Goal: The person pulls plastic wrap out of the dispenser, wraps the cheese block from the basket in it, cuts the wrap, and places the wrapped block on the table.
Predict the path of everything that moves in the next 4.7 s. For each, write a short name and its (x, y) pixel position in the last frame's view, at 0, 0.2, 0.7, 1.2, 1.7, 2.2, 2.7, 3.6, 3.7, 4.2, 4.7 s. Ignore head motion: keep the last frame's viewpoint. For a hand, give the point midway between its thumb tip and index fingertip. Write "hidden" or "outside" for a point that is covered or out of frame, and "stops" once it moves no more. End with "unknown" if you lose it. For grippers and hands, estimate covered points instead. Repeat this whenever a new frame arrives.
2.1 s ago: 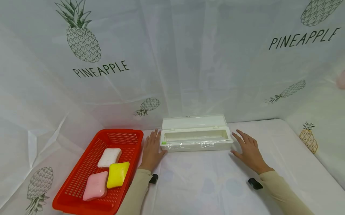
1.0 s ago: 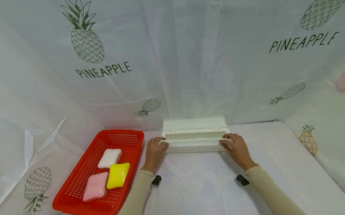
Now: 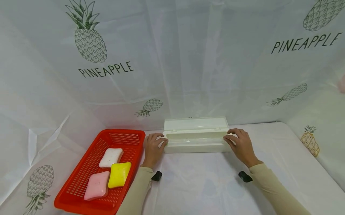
clear plastic wrap: (196, 141) (196, 140) (196, 139) (196, 138) (196, 137) (196, 136) (196, 135) (196, 133) (196, 133) (197, 131) (196, 130)
left hand: (168, 142) (168, 141) (167, 138) (166, 136) (165, 135) (165, 133) (164, 131) (163, 128) (163, 128) (163, 126) (162, 124)
right hand: (227, 140) (228, 139) (228, 137) (229, 135) (230, 133) (231, 132) (231, 130) (232, 127) (233, 126) (234, 125) (234, 122)

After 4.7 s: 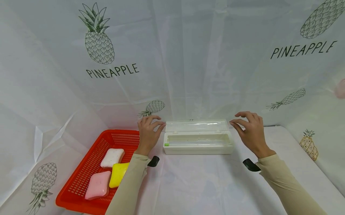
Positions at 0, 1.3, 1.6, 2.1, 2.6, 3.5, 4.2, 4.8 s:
clear plastic wrap: (198, 131) (198, 129) (198, 128) (198, 127) (198, 126) (198, 123) (199, 121) (199, 119)
left hand: (165, 125) (163, 120) (163, 118) (162, 116) (162, 114) (161, 109) (161, 106) (160, 102)
right hand: (235, 124) (236, 119) (237, 117) (238, 115) (238, 112) (239, 108) (241, 104) (243, 101)

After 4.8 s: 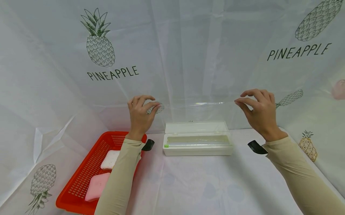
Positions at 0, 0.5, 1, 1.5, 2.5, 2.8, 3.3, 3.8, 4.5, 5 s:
clear plastic wrap: (198, 120) (198, 119) (197, 117) (197, 115) (197, 114) (197, 119) (201, 136) (200, 172) (200, 182) (199, 184)
left hand: (159, 104) (158, 101) (156, 98) (155, 96) (154, 94) (153, 102) (154, 138) (164, 205) outside outside
right hand: (240, 102) (241, 99) (240, 95) (240, 91) (243, 89) (246, 97) (257, 130) (245, 206) outside outside

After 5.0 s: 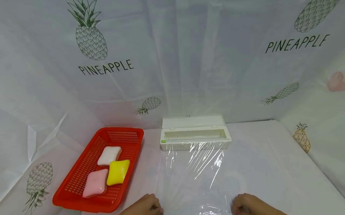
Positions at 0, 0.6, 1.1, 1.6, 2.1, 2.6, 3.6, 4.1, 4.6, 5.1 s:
yellow cheese block: (118, 172) (118, 172) (120, 171) (121, 171) (121, 171) (120, 171) (128, 153) (162, 164) (186, 178) (197, 188)
left hand: outside (157, 201) (127, 168) (123, 173) (122, 173) (122, 172) (125, 155) (163, 165) (188, 178) (200, 188)

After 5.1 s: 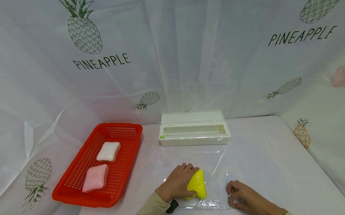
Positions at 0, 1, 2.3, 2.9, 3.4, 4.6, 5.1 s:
clear plastic wrap: (194, 175) (194, 175) (195, 171) (194, 171) (194, 169) (194, 167) (194, 165)
left hand: (199, 184) (186, 191) (171, 199) (182, 195) (196, 197) (197, 198) (197, 189)
right hand: (233, 212) (233, 213) (230, 194) (219, 193) (205, 194) (204, 188) (206, 181)

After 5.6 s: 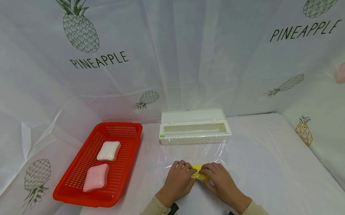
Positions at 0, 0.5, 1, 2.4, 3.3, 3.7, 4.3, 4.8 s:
clear plastic wrap: (195, 160) (195, 156) (196, 155) stops
yellow cheese block: (199, 172) (198, 163) (197, 159) (194, 153) stops
left hand: (196, 178) (195, 163) (196, 163) (191, 151) (166, 138) stops
right hand: (203, 180) (201, 163) (199, 154) (197, 157) (196, 157) (197, 157) (182, 155) (165, 140)

